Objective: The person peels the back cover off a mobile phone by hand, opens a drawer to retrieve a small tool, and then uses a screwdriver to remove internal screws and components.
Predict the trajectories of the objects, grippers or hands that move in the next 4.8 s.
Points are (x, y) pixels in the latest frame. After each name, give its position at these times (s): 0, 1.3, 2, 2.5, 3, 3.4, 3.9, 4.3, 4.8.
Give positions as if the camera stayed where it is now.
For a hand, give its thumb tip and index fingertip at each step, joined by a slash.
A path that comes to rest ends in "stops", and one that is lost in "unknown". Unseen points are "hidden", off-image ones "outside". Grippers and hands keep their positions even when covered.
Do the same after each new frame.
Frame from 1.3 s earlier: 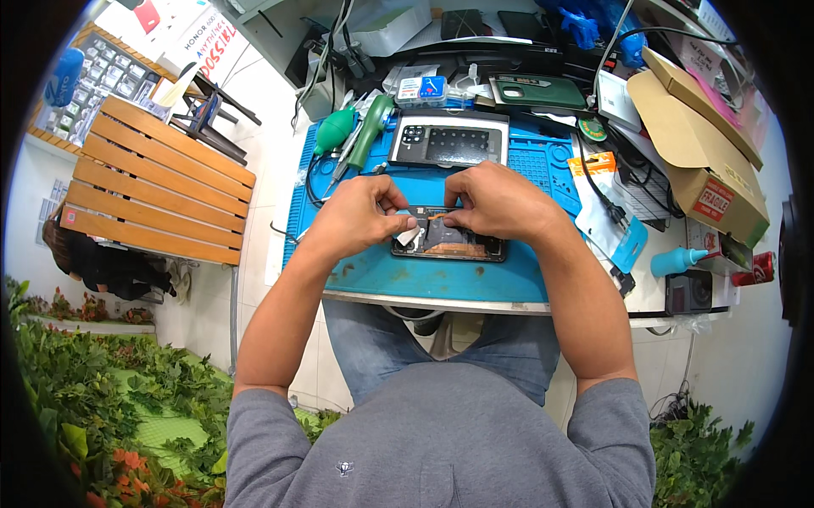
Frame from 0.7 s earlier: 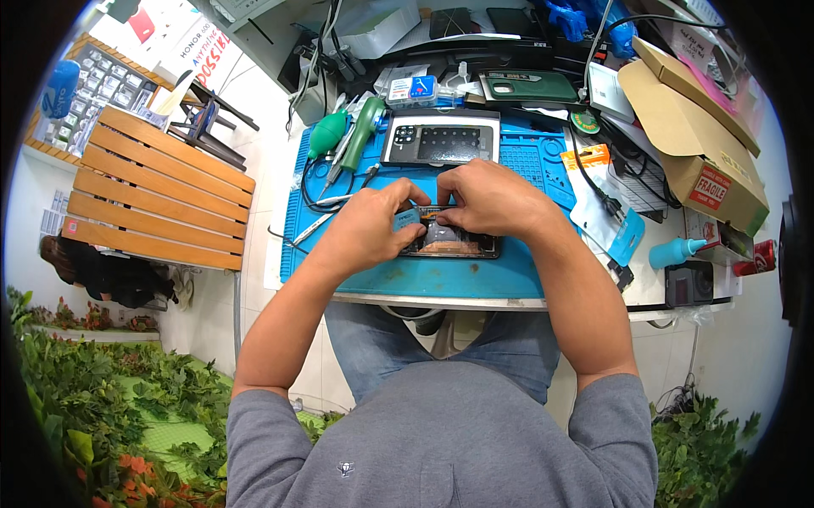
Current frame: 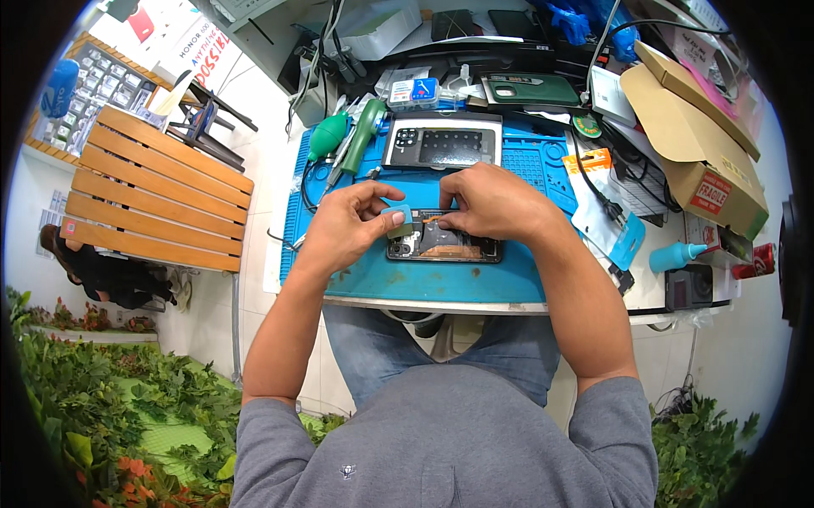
small blue pry card: (399, 220) (407, 218) (408, 219) (408, 219) (403, 220) (400, 228) (376, 208) (351, 241) (352, 241)
left hand: (403, 220)/(398, 205) (407, 223)/(401, 210) (412, 222)/(406, 211) (411, 227)/(404, 212) (410, 232)/(394, 217) (412, 236)/(390, 224) (382, 218)/(367, 201) (347, 231)/(344, 224) (340, 206)/(342, 195)
right hand: (446, 224)/(454, 210) (446, 225)/(453, 211) (445, 226)/(453, 211) (447, 226)/(454, 211) (447, 226)/(454, 211) (447, 225)/(453, 210) (447, 231)/(425, 225) (450, 227)/(437, 223) (450, 189)/(453, 182)

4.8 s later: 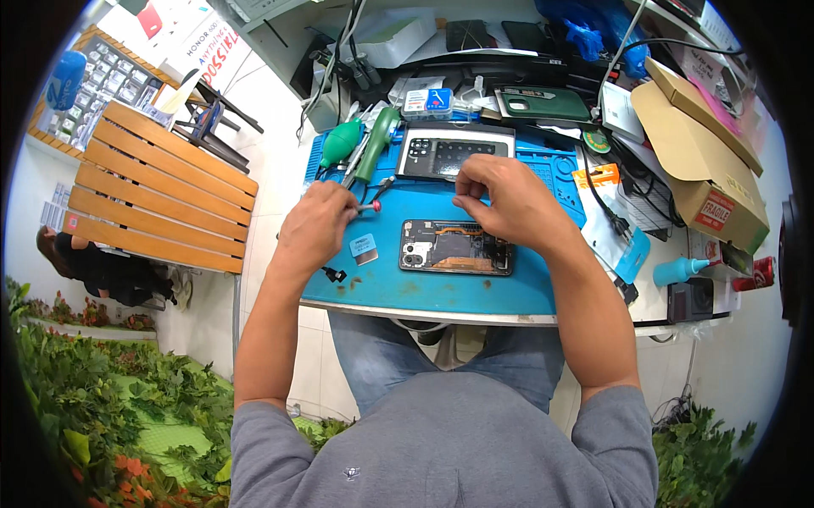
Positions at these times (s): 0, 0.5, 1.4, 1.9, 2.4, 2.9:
silver precision screwdriver with red cap: (357, 208) (400, 211) (408, 230) (402, 249) (432, 207) (437, 191)
left hand: (353, 213)/(355, 203) (414, 224)/(392, 167) (425, 234)/(434, 190) (431, 232)/(441, 183) (440, 215)/(466, 167) (437, 224)/(470, 171)
right hand: (464, 201)/(468, 194) (464, 204)/(465, 198) (463, 201)/(464, 194) (485, 247)/(469, 235) (452, 357)/(454, 355) (437, 338)/(433, 330)

